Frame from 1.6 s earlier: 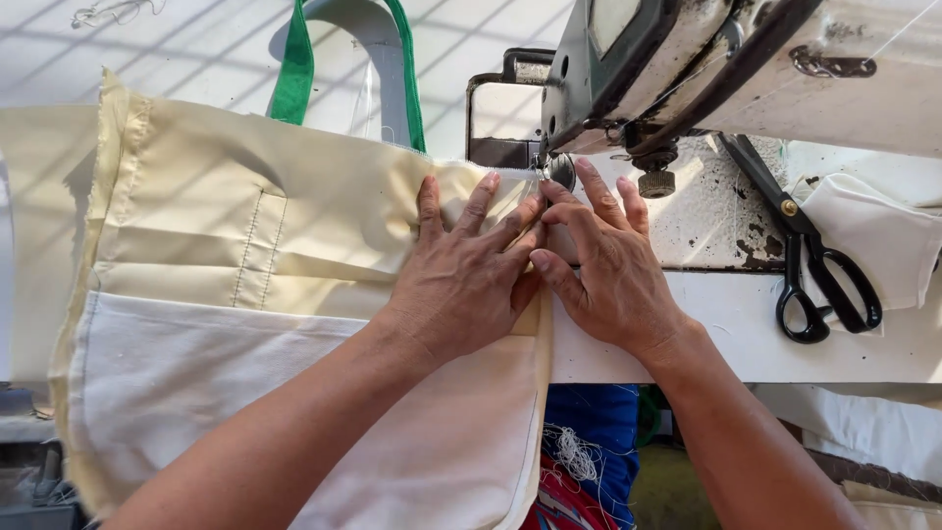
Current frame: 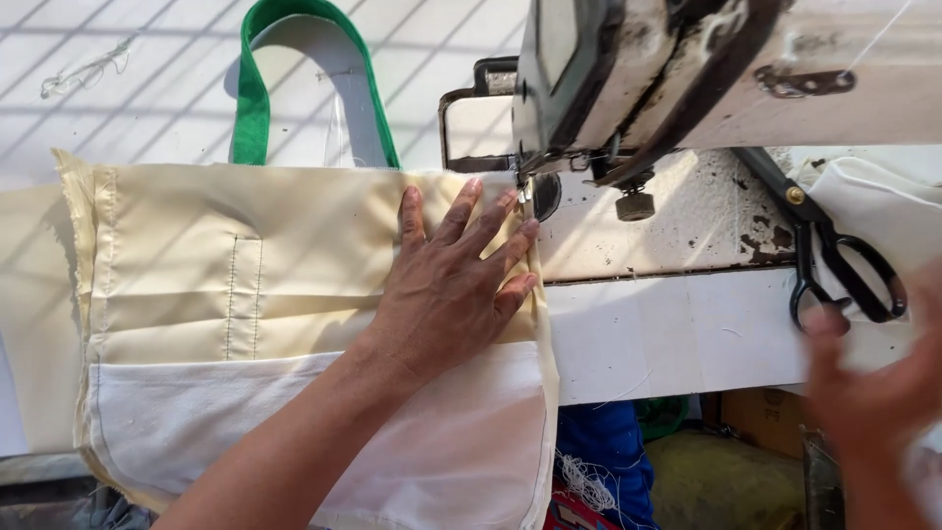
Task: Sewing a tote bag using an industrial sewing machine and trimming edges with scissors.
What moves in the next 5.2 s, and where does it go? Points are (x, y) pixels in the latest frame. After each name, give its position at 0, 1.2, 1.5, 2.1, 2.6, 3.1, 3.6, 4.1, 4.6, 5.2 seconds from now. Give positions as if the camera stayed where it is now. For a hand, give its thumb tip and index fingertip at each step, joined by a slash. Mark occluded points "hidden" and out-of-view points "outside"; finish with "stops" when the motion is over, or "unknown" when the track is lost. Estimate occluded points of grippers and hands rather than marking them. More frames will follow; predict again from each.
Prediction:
cream tote bag with white pocket and green handles: (316, 368) (274, 280) (248, 266) (235, 276) (234, 267) (245, 260) (259, 259) (271, 257) (245, 271) (252, 383)
left hand: (532, 276)/(534, 226) (339, 253)/(336, 181) (389, 430)/(381, 441) (397, 433)/(384, 426) (404, 416)/(391, 415) (417, 420)/(410, 424) (431, 422)/(413, 428) (407, 426)/(397, 455) (402, 425)/(395, 459) (488, 372)/(482, 384)

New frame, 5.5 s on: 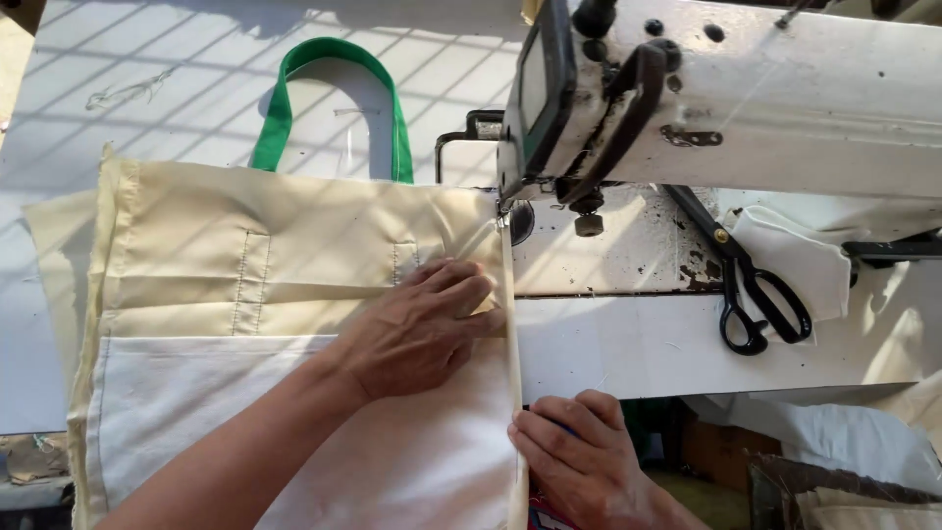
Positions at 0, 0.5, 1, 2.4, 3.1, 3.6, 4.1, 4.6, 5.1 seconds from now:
cream tote bag with white pocket and green handles: (306, 356) (314, 354) (312, 355) (305, 365) (322, 312) (309, 272) (292, 277) (306, 270) (314, 224)
left hand: (471, 331)/(500, 326) (488, 350)/(495, 337) (484, 360)/(518, 352) (495, 375)/(519, 307) (480, 329)/(513, 272) (476, 290)/(508, 242) (486, 313)/(504, 299) (486, 316)/(506, 305) (482, 268)/(503, 257)
right hand: (525, 448)/(513, 431) (533, 475)/(510, 425) (541, 469)/(510, 432) (547, 469)/(528, 440) (529, 410)/(512, 389) (524, 358)/(506, 342) (528, 377)/(505, 355) (527, 376)/(500, 353) (518, 316)/(500, 302)

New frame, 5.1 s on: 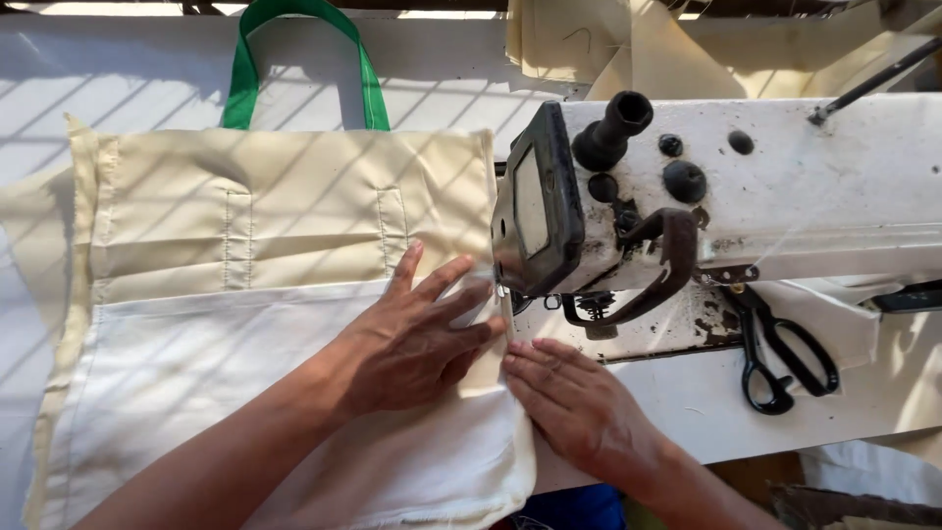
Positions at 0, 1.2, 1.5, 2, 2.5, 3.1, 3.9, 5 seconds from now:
cream tote bag with white pocket and green handles: (294, 317) (324, 227) (329, 220) (311, 221) (314, 223) (322, 218) (330, 219) (323, 222)
left hand: (478, 348)/(501, 330) (431, 426)/(442, 352) (451, 384)/(438, 396) (412, 375)/(425, 359) (391, 383)/(394, 351) (427, 379)/(420, 356) (441, 392)/(427, 382) (442, 397)/(426, 402)
right hand: (520, 397)/(500, 381) (487, 341)/(476, 327) (484, 365)/(461, 328) (460, 379)/(439, 350) (445, 377)/(414, 337) (449, 378)/(439, 348) (466, 364)/(452, 356) (454, 358)/(473, 361)

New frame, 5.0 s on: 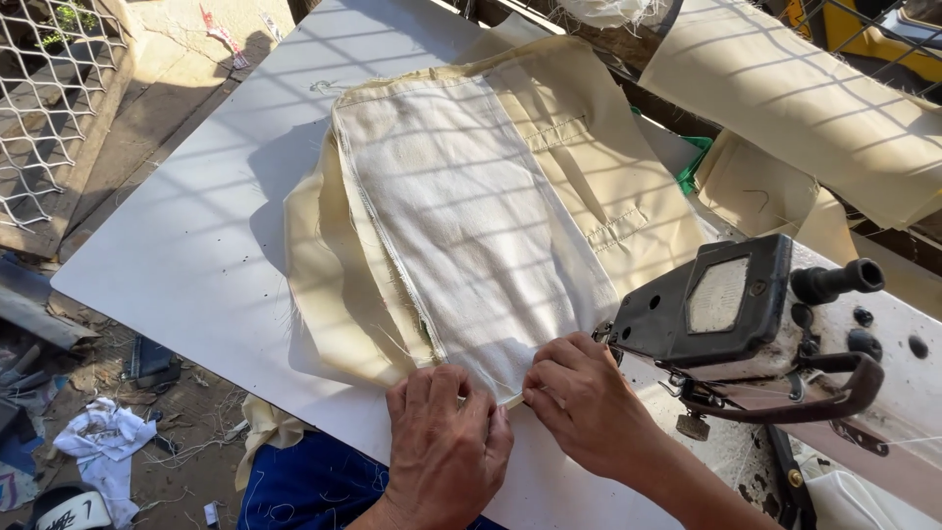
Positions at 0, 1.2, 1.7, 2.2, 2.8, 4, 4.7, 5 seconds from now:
cream tote bag with white pocket and green handles: (493, 218) hidden hidden (466, 203) (442, 251) (455, 243) (478, 212) (475, 208)

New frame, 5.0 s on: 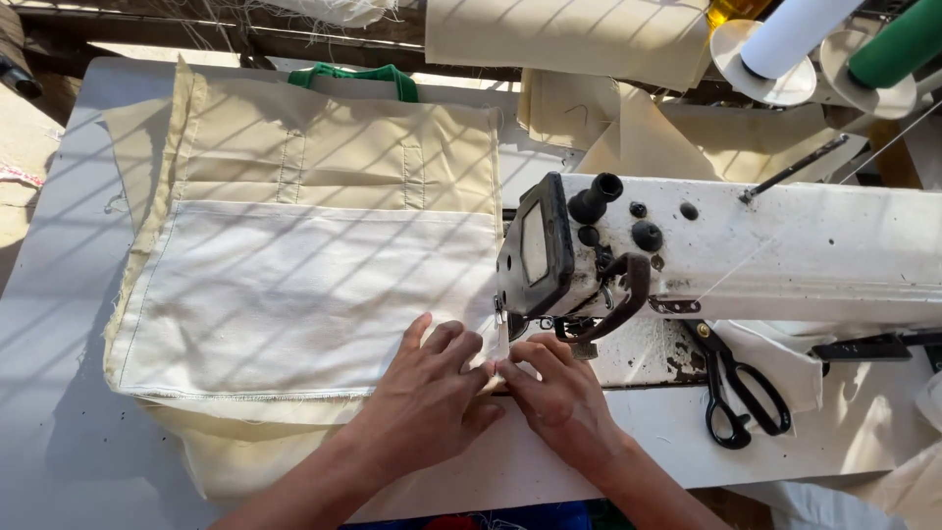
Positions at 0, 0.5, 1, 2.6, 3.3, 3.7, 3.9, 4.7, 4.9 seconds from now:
cream tote bag with white pocket and green handles: (316, 250) (315, 263) (324, 249) (304, 235) (352, 195) (351, 192) (345, 190) (359, 189) (357, 190)
left hand: (500, 406)/(486, 374) (494, 400)/(487, 370) (477, 386)/(483, 376) (489, 328)/(477, 308) (366, 388)/(339, 400) (467, 344)/(456, 342) (466, 334)/(457, 337) (485, 337)/(477, 325) (481, 340)/(475, 329)
right hand: (505, 372)/(495, 362) (504, 376)/(496, 362) (508, 371)/(493, 365) (535, 337)/(509, 341) (488, 340)/(492, 361) (496, 350)/(485, 330) (493, 353)/(484, 341) (500, 333)/(493, 326) (494, 329)/(490, 322)

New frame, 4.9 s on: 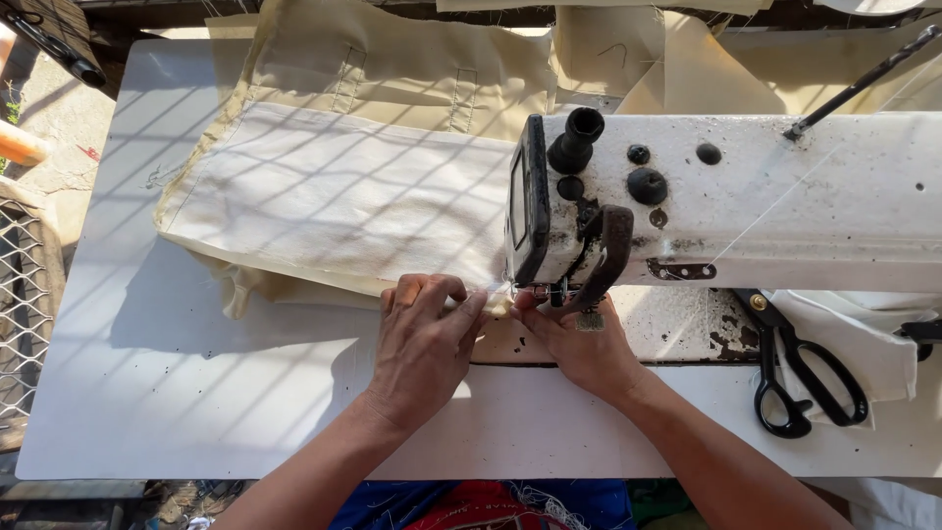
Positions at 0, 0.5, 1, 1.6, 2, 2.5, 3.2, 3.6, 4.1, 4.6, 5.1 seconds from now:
left hand: (488, 313)/(483, 302) (484, 310)/(482, 307) (484, 303)/(470, 318) (480, 303)/(466, 306) (476, 319)/(459, 322) (497, 312)/(485, 306) (480, 311)/(474, 326) (481, 309)/(487, 320) (479, 316)/(480, 324) (478, 319)/(482, 321) (476, 314)/(480, 316)
right hand: (508, 302)/(505, 294) (505, 304)/(499, 297) (500, 309)/(495, 298) (489, 302)/(500, 304) (493, 323)/(498, 311) (511, 315)/(511, 308) (501, 347)/(499, 318) (504, 348)/(500, 315) (503, 350)/(500, 314) (528, 344)/(525, 312) (536, 333)/(514, 316)

